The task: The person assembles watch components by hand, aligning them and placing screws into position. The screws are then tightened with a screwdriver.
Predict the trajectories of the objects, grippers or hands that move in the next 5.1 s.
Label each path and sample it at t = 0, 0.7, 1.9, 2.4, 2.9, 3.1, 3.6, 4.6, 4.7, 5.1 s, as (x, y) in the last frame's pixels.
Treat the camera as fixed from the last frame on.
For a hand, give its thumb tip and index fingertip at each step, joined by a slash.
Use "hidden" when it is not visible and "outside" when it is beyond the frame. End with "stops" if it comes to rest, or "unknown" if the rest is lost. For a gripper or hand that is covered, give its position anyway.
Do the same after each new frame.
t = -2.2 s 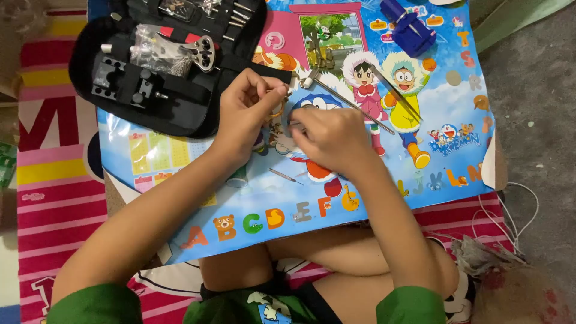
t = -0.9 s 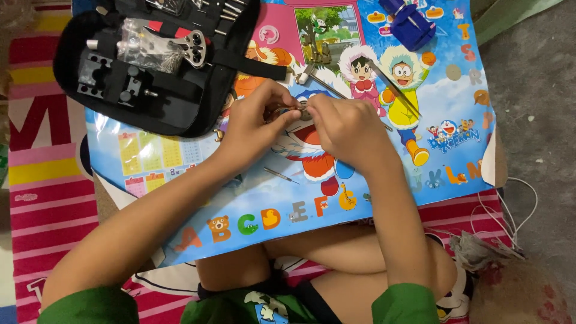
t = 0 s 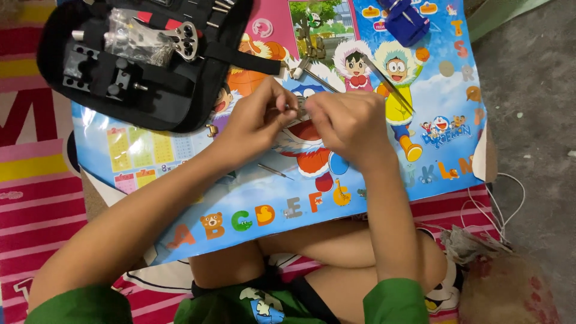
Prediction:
metal watch band: (286, 110) (263, 89) (266, 92) (264, 94) (272, 102) (296, 114) (292, 111) (294, 106) (293, 105) (285, 109)
left hand: (296, 114)/(286, 112) (272, 84)/(259, 89) (279, 89)/(265, 90) (282, 90)/(269, 93) (291, 98)/(279, 102) (297, 112)/(287, 119) (295, 113)/(283, 121) (294, 109)/(283, 115) (294, 108)/(284, 114) (297, 108)/(282, 111)
right hand: (310, 97)/(313, 107) (312, 104)/(310, 102) (311, 97)/(314, 97) (309, 103)/(313, 105) (316, 98)/(311, 99) (308, 102)/(304, 101) (304, 105)/(301, 103) (310, 107)/(305, 101) (308, 111)/(304, 93) (305, 108)/(298, 97)

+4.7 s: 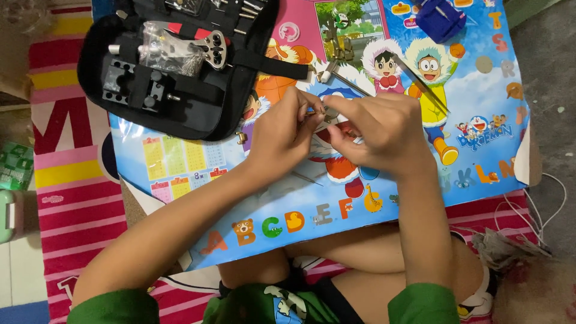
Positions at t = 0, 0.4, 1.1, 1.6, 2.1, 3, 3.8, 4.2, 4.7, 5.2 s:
metal watch band: (316, 111) (308, 114) (308, 115) (304, 115) (302, 116) (303, 117) (312, 121) (314, 119) (317, 124) (314, 129)
left hand: (317, 113)/(306, 120) (320, 113)/(304, 117) (324, 116)/(300, 114) (326, 115)/(299, 109) (330, 119)/(306, 108) (328, 120)/(312, 98) (326, 128)/(323, 114) (324, 124)/(325, 115) (324, 127)/(317, 118) (329, 137)/(317, 124)
right hand: (332, 116)/(327, 99) (328, 114)/(322, 103) (332, 116)/(329, 112) (331, 112)/(329, 113) (334, 123)/(330, 119) (329, 118)/(327, 113) (333, 116)/(333, 118) (332, 113)/(334, 115) (336, 117)/(338, 119) (335, 121)/(341, 126)

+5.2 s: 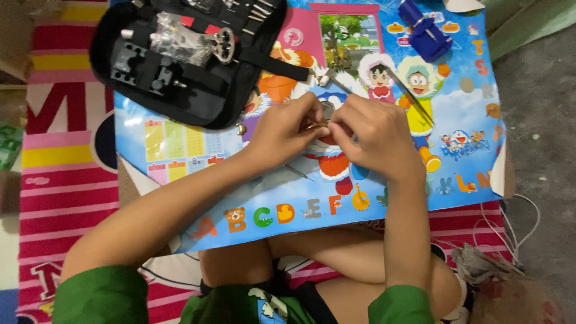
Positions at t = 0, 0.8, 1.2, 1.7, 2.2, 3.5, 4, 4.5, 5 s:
metal watch band: (312, 125) (306, 114) (302, 108) (302, 106) (303, 110) (306, 111) (304, 110) (300, 110) (295, 110)
left hand: (325, 134)/(316, 121) (320, 119)/(310, 110) (317, 108)/(307, 102) (319, 107)/(307, 103) (319, 112)/(309, 106) (313, 115)/(305, 118) (312, 116)/(307, 113) (312, 113)/(310, 96) (311, 116)/(313, 86)
right hand: (332, 119)/(338, 124) (342, 98)/(346, 103) (338, 98)/(339, 106) (323, 131)/(326, 124) (326, 136)/(330, 128) (320, 113)/(322, 116) (323, 109)/(324, 113) (322, 107)/(321, 111) (344, 102)/(343, 99)

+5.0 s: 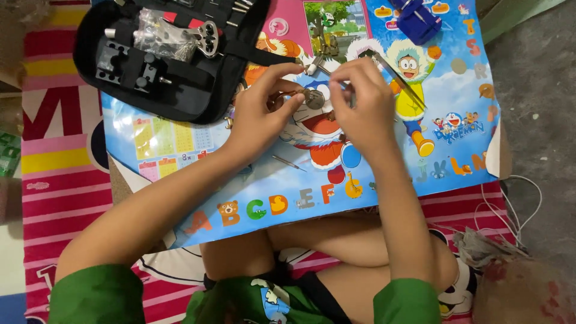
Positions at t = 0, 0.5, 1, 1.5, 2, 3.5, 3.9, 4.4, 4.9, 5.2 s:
metal watch band: (284, 96) (286, 95) (286, 96) (288, 95) (287, 97) (289, 101) (290, 103) (308, 109) (307, 110) (297, 111)
left hand: (300, 101)/(300, 70) (299, 99)/(295, 81) (302, 101)/(297, 84) (301, 100)/(295, 84) (301, 101)/(293, 85) (299, 105)/(286, 81) (301, 107)/(287, 84) (305, 114)/(297, 108) (306, 114)/(299, 108) (304, 114)/(291, 105)
right hand: (333, 85)/(332, 82) (339, 101)/(327, 100) (329, 105)/(321, 102) (335, 98)/(322, 93) (332, 96)/(327, 96) (322, 94)/(328, 88) (316, 93)/(321, 94) (315, 103)/(320, 104) (315, 104)/(319, 107) (313, 105)/(311, 102)

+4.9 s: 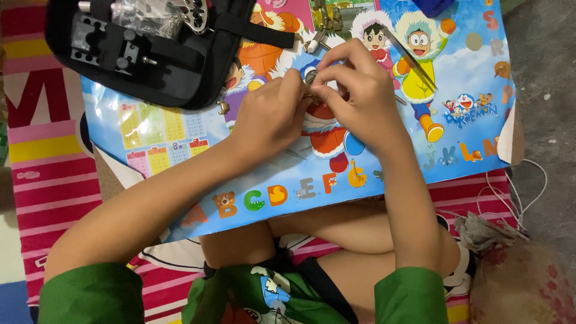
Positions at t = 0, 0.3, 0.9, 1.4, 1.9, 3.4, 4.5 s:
metal watch band: (306, 92) (296, 93) (294, 90) (295, 89) (291, 90) (289, 89) (282, 85)
left hand: (306, 97)/(298, 90) (303, 97)/(289, 87) (303, 95)/(281, 85) (303, 93)/(281, 85) (300, 92)/(282, 88) (301, 89)/(278, 86) (304, 89)/(273, 83)
right hand: (315, 85)/(320, 89) (314, 87)/(311, 83) (315, 94)/(303, 76) (315, 96)/(300, 76) (315, 93)/(300, 75) (313, 87)/(309, 80) (320, 81)/(307, 70)

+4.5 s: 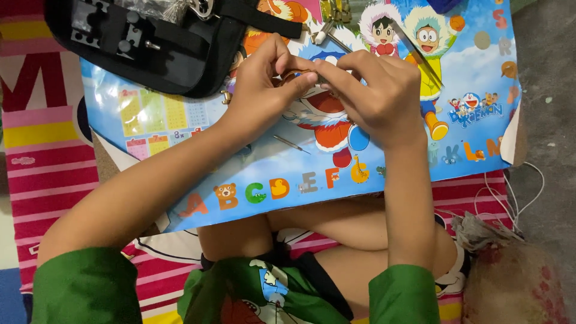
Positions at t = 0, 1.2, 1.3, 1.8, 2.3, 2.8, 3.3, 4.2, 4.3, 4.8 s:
metal watch band: (290, 76) (290, 65) (288, 62) (278, 62) (274, 60) (274, 62) (275, 61) (271, 54) (267, 50) (248, 62)
small watchmaker's hammer: (340, 44) (354, 49) (356, 47) (330, 66) (326, 64) (336, 64) (355, 47) (327, 75) (328, 72) (327, 62)
left hand: (312, 80)/(281, 73) (290, 63)/(292, 43) (293, 64)/(286, 43) (283, 66)/(263, 38) (281, 67)/(260, 47) (285, 70)/(261, 57) (287, 69)/(261, 56) (277, 67)/(272, 14) (264, 62)/(266, 11) (229, 49)/(224, 16)
right hand: (329, 73)/(317, 61) (365, 50)/(364, 49) (368, 49)/(370, 52) (344, 70)/(338, 66) (338, 71)/(330, 61) (343, 72)/(337, 58) (358, 59)/(355, 48) (333, 78)/(332, 67) (338, 80)/(335, 66) (336, 72)/(332, 57)

